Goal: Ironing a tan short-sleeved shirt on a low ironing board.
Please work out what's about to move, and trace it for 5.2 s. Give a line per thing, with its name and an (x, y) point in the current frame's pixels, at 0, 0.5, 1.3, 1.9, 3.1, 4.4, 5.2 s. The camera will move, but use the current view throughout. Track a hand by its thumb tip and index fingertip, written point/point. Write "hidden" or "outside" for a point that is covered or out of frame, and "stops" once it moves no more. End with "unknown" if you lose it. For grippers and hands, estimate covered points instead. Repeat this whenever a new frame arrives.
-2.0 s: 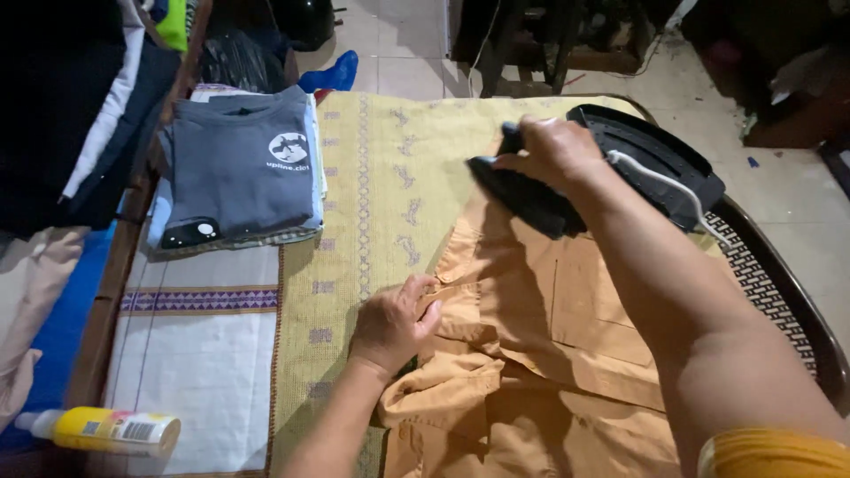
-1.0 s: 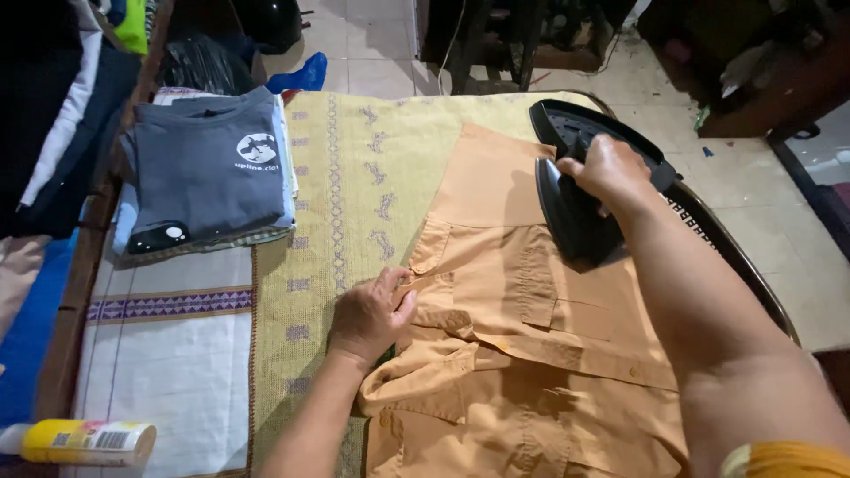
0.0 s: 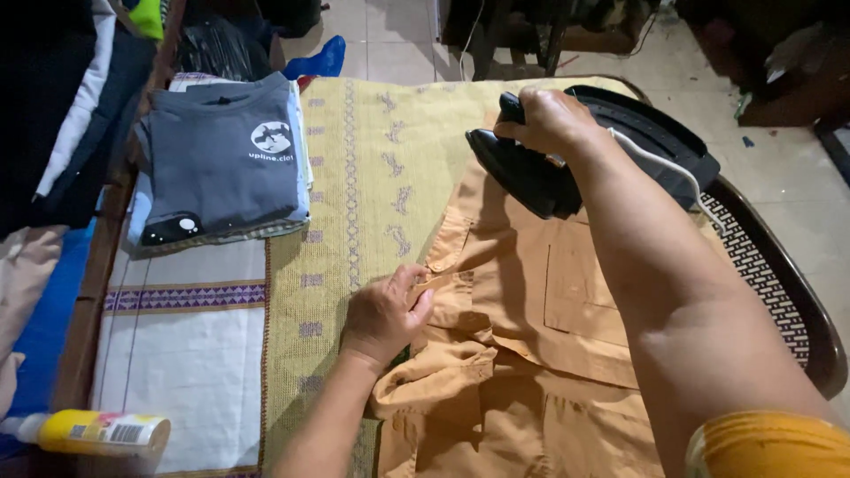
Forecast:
black clothes iron: (529, 170) (590, 228) (576, 280) (542, 259) (534, 298) (495, 311) (490, 309)
tan short-sleeved shirt: (531, 356) (551, 366) (568, 360) (558, 358) (561, 361) (556, 367) (556, 366)
left hand: (427, 291)/(417, 275) (428, 292)/(417, 272) (468, 189)/(456, 181) (457, 216)/(436, 191) (410, 300)/(425, 266) (395, 300)/(405, 302) (395, 298)/(404, 300)
right hand: (502, 133)/(525, 120) (555, 190)/(584, 180) (547, 259)/(576, 235) (512, 222)/(543, 201) (498, 273)/(520, 247) (460, 293)/(479, 259) (457, 293)/(477, 259)

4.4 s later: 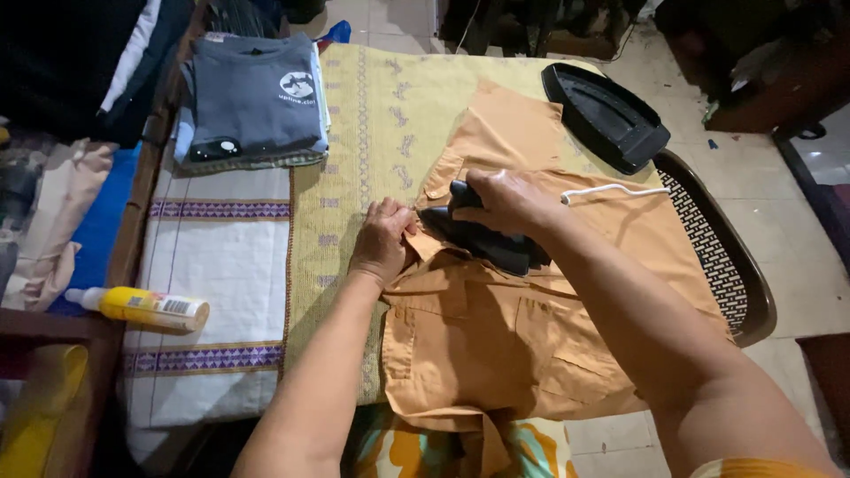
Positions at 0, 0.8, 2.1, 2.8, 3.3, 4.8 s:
black clothes iron: (483, 236) (478, 236) (550, 258) (479, 209) stops
right hand: (455, 219)/(472, 193) (452, 220)/(470, 194) (524, 234)/(551, 214) (449, 176)/(478, 156) (448, 178)/(473, 163) (449, 174)/(470, 157)

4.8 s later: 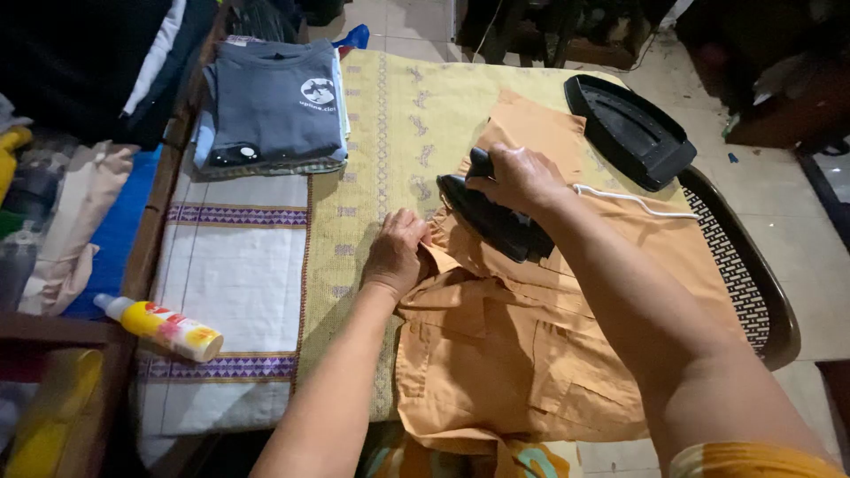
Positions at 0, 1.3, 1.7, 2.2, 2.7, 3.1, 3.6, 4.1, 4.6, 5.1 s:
black clothes iron: (497, 215) (523, 213) (524, 212) (522, 209) (517, 213) (509, 198) (511, 210) (565, 226) (632, 276) (646, 274)
yellow spray bottle: (165, 328) (229, 261) (327, 195) (340, 174) (332, 179) stops
left hand: (418, 236)/(422, 239) (233, 281)/(206, 248) (338, 203)/(292, 163) (358, 195)/(320, 160) (394, 237)/(374, 220) (441, 249)/(439, 216) (429, 239)/(432, 231) (428, 235)/(442, 222) (423, 239)/(439, 224) (420, 237)/(439, 218)
right hand: (470, 186)/(492, 168) (492, 177)/(524, 156) (492, 178)/(522, 156) (489, 187)/(515, 168) (484, 194)/(508, 172) (487, 161)/(515, 144) (485, 188)/(511, 171) (542, 194)/(566, 179) (605, 243)/(624, 226) (627, 242)/(640, 223)

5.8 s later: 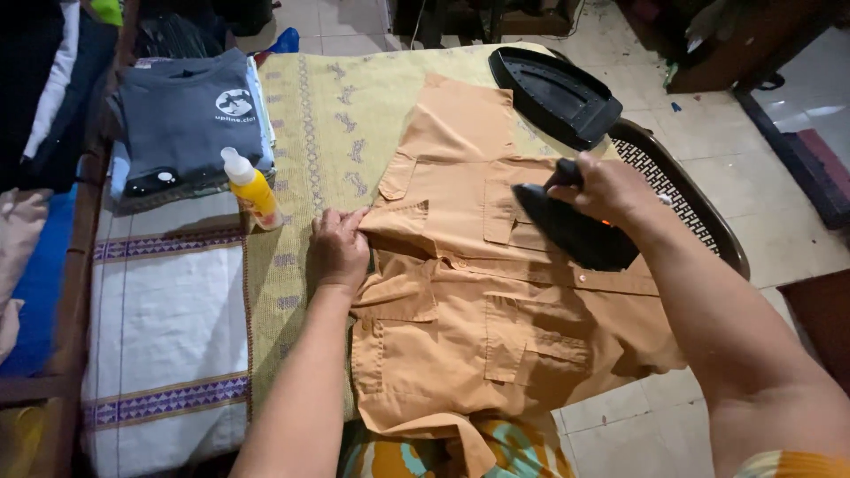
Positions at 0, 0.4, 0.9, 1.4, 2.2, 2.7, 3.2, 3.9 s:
black clothes iron: (576, 226) (552, 194) (573, 219) (535, 272) (536, 265) stops
left hand: (353, 233)/(366, 212) (354, 234)/(364, 210) (355, 234)/(366, 210) (359, 227)/(348, 202) (423, 265)/(427, 254) (417, 265)/(419, 248) (418, 258)/(409, 257) (413, 253)/(402, 229)
right hand: (554, 193)/(567, 175) (529, 162)/(558, 146) (556, 197)/(581, 175) (517, 269)/(531, 235) (515, 259)/(538, 230) (511, 248)/(538, 222) (508, 250)/(535, 223) (501, 240)/(532, 217)

